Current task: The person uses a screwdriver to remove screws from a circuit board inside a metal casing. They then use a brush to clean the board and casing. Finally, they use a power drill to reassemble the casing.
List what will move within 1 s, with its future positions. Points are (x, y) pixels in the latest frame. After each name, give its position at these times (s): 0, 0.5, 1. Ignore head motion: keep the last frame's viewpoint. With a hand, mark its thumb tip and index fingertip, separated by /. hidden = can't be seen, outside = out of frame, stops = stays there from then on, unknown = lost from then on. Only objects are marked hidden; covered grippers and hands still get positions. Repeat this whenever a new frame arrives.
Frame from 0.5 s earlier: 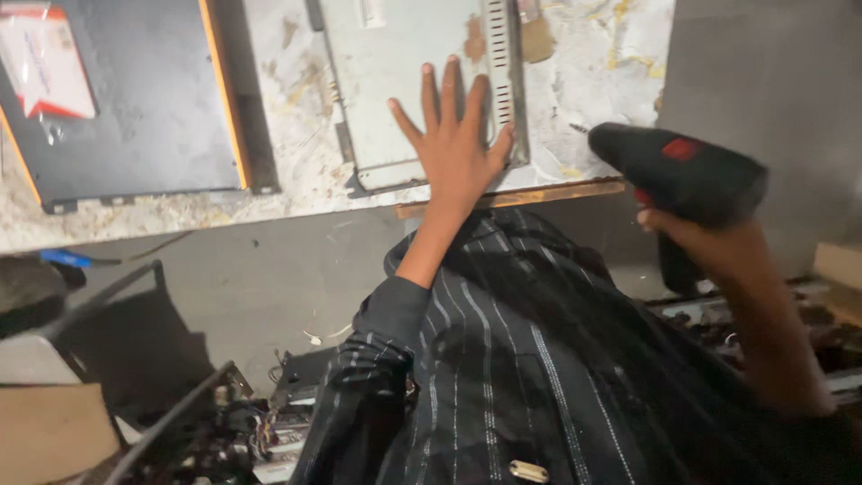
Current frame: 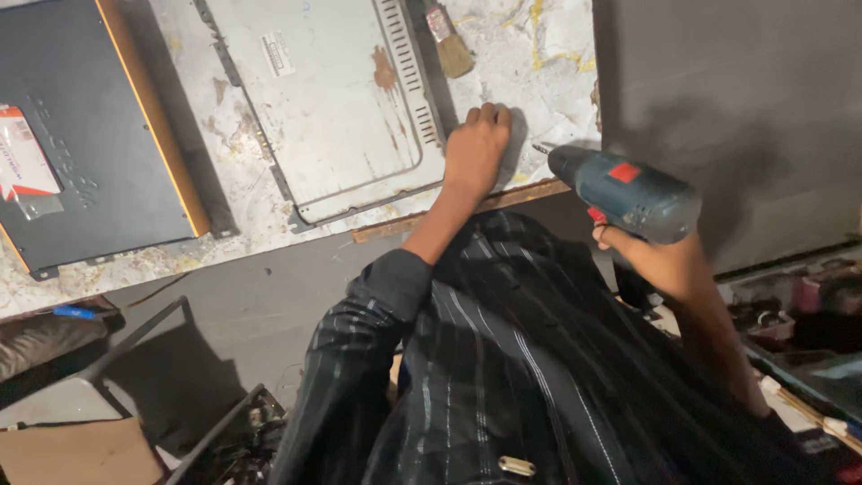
dark teal and red cordless drill: (630, 198) (654, 147) (583, 127)
left hand: (491, 137)/(498, 116) (505, 120)/(505, 108) (408, 165)/(413, 158)
right hand: (601, 233)/(606, 216) (622, 189)/(621, 163) (566, 173)/(561, 144)

